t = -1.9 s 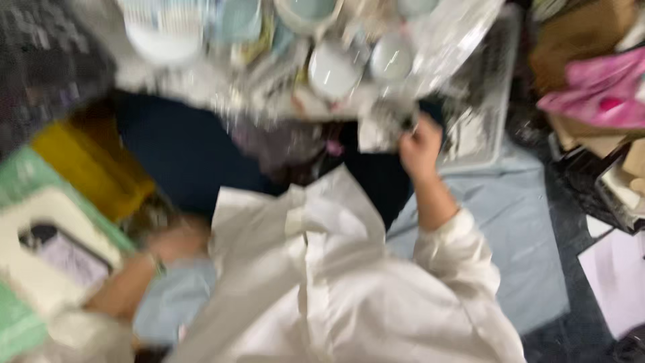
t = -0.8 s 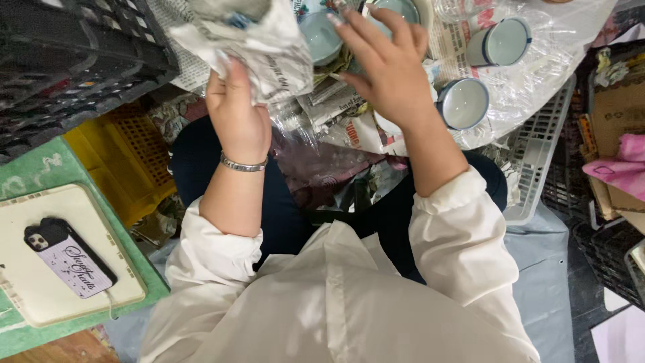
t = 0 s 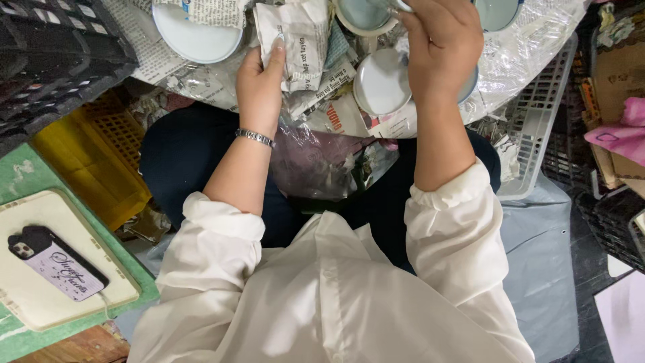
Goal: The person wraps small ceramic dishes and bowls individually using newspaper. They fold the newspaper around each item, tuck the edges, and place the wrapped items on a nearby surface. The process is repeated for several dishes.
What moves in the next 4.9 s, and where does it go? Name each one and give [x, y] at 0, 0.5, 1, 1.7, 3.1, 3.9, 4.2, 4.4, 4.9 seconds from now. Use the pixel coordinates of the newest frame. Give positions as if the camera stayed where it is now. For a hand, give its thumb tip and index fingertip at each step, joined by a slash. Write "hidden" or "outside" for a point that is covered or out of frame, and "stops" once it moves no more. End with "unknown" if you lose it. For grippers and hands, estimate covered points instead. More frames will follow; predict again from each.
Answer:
crumpled black-and-white newspaper: [294, 42] [306, 42] [307, 34] [321, 48] [335, 42] hidden hidden hidden hidden
small light-blue patterned bowl: [395, 4] [369, 12] [385, 7] stops
left hand: [279, 44]/[286, 49] [297, 49]/[266, 24] [292, 54]/[285, 25] [279, 55]/[271, 28] [313, 99]/[307, 101] [165, 109]/[199, 112] [203, 109]/[227, 113] [261, 99]/[276, 102] [339, 66]/[339, 59]
right hand: [401, 15]/outside [378, 31]/[380, 12] [346, 65]/[304, 51] [365, 67]/[342, 34] [345, 123]/[370, 66] [436, 98]/[466, 62] [416, 121]/[428, 94] [414, 111]/[421, 89] [406, 80]/[410, 59]

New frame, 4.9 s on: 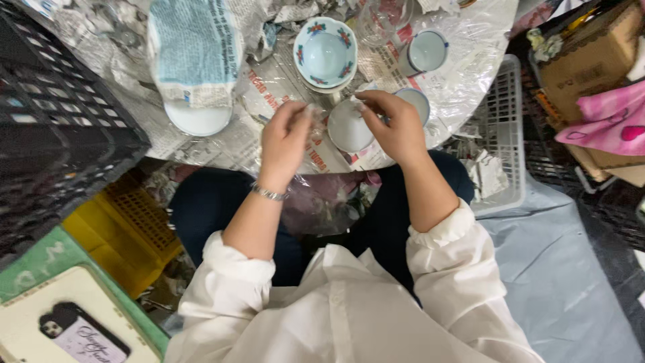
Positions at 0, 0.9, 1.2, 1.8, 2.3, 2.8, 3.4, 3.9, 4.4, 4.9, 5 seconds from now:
newspaper sheet with green, blue and red print: hidden outside outside [357, 118] [351, 127] [361, 100] [367, 102] [334, 72] [343, 73] [353, 82] [352, 82]
blue ceramic cup with handle: hidden hidden hidden hidden hidden hidden hidden hidden [331, 54] [320, 88] [323, 93]
left hand: [310, 109]/[309, 106] [323, 53]/[322, 55] [318, 64]/[320, 55] [327, 121]/[330, 62] [311, 117]/[334, 88] [354, 130]/[330, 79] [348, 128]/[327, 81] [340, 111]/[296, 65] [328, 119]/[300, 77] [268, 112]/[291, 95] [267, 112]/[290, 95]
right hand: [362, 109]/[360, 94] outside outside [381, 129]/[381, 108] [367, 102]/[366, 63] [401, 113]/[402, 71] [425, 64]/[407, 71] [347, 103]/[350, 70] [364, 91]/[363, 73] [416, 79]/[420, 63] [423, 72]/[426, 60]

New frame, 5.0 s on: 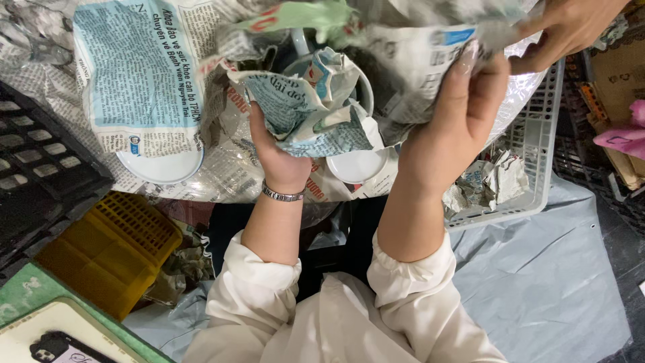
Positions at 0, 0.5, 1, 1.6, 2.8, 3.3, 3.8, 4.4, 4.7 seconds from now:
newspaper sheet with green, blue and red print: [363, 71] [298, 78] [318, 39] [320, 55] [295, 28] [286, 35] [259, 26] [151, 108] [151, 103]
blue ceramic cup with handle: [324, 79] [275, 70] [323, 90] [334, 73] hidden [323, 90] [372, 71] [372, 41] [340, 34]
left hand: [252, 106]/[282, 80] [240, 114]/[275, 83] [270, 122]/[290, 107] [295, 108]/[298, 64] [272, 95]/[293, 66] [277, 90]/[293, 69] [257, 88]/[254, 64] [255, 126]/[204, 148] [232, 120]/[199, 113]
right hand: [462, 80]/[470, 59] [320, 144]/[340, 104] [356, 112]/[394, 51] [362, 82]/[376, 48] [408, 142]/[352, 135] [373, 94]/[354, 55] [397, 61]/[404, 30] [401, 35]/[408, 8] [356, 57]/[357, 11]

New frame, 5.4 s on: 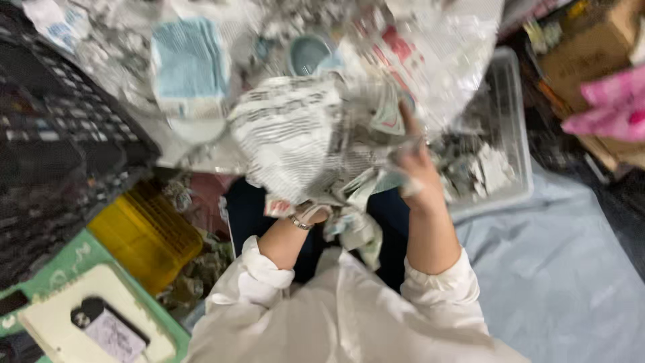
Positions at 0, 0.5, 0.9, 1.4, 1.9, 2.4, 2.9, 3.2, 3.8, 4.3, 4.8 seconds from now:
newspaper sheet with green, blue and red print: [322, 146] [392, 216] [402, 260] [398, 209] [417, 241] [357, 320] [372, 244] [400, 237] [422, 227] [453, 208] [436, 232]
left hand: [305, 153]/[292, 125] [300, 228]/[343, 207] [351, 246]/[352, 203] [340, 196]/[344, 192] [340, 178]/[340, 176] [364, 161]/[356, 159] [356, 188]/[350, 185] [362, 189]/[346, 187] [386, 250]/[405, 214] [355, 224]/[403, 218] [388, 257]/[415, 222]
right hand: [395, 144]/[404, 111] [447, 226]/[450, 214] [451, 267]/[447, 250] [458, 206]/[455, 199] [495, 258]/[493, 243] outside [395, 273]/[384, 258] [453, 240]/[449, 226] [466, 230]/[464, 220] [497, 208]/[483, 189] [487, 218]/[498, 201]

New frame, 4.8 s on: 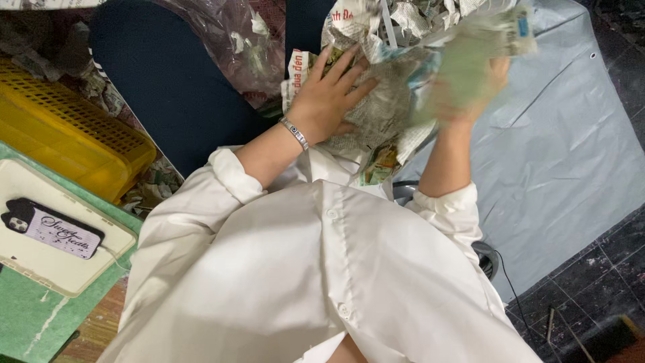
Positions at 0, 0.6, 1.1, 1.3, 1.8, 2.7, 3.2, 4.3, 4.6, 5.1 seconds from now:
newspaper sheet with green, blue and red print: [403, 91] [382, 126] [350, 86] [341, 88] [360, 88] [360, 86] [350, 83] [340, 82] [345, 81] [339, 72]
left hand: [352, 131]/[373, 78] [329, 115]/[362, 55] [295, 82]/[307, 40] [285, 68]/[288, 36] [360, 122]/[368, 49] [360, 113]/[378, 50] [350, 121]/[373, 62] [287, 107]/[304, 98] [306, 126]/[313, 96] [294, 74]/[297, 77]
right hand: [463, 61]/[474, 34] [407, 79]/[395, 53] [373, 53]/[377, 23] [373, 46]/[376, 19] [414, 77]/[410, 47] [403, 85]/[407, 70] [400, 77]/[381, 84] [395, 105]/[395, 97] [390, 106]/[390, 91] [402, 73]/[397, 70]

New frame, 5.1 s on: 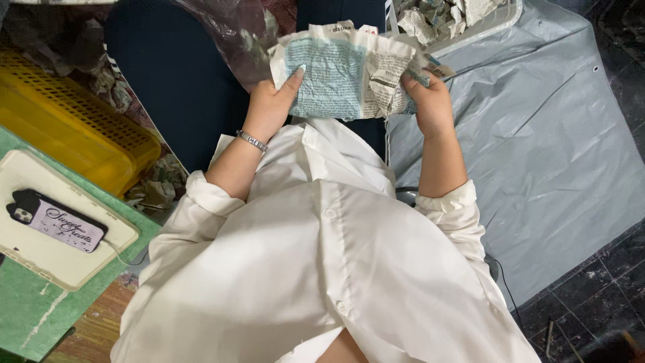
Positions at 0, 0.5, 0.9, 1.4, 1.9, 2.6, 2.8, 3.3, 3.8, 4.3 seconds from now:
newspaper sheet with green, blue and red print: [345, 76] [342, 71] [361, 67] [356, 64] [346, 63] [343, 51] [352, 58] [339, 72] [341, 77] [349, 61]
left hand: [300, 76]/[303, 79] [322, 94]/[317, 81] [379, 108]/[374, 50] [377, 109]/[366, 47] [363, 116]/[365, 74] [349, 107]/[347, 76] [354, 98]/[355, 46] [307, 121]/[324, 94] [316, 102]/[331, 98] [326, 55]/[320, 63]
right hand: [407, 78]/[402, 75] [411, 72]/[409, 67] [415, 89]/[453, 67] [394, 83]/[405, 67] [379, 93]/[378, 77] [363, 109]/[350, 74] [409, 111]/[386, 75] [384, 102]/[361, 89] [391, 109]/[367, 98] [391, 53]/[391, 73]

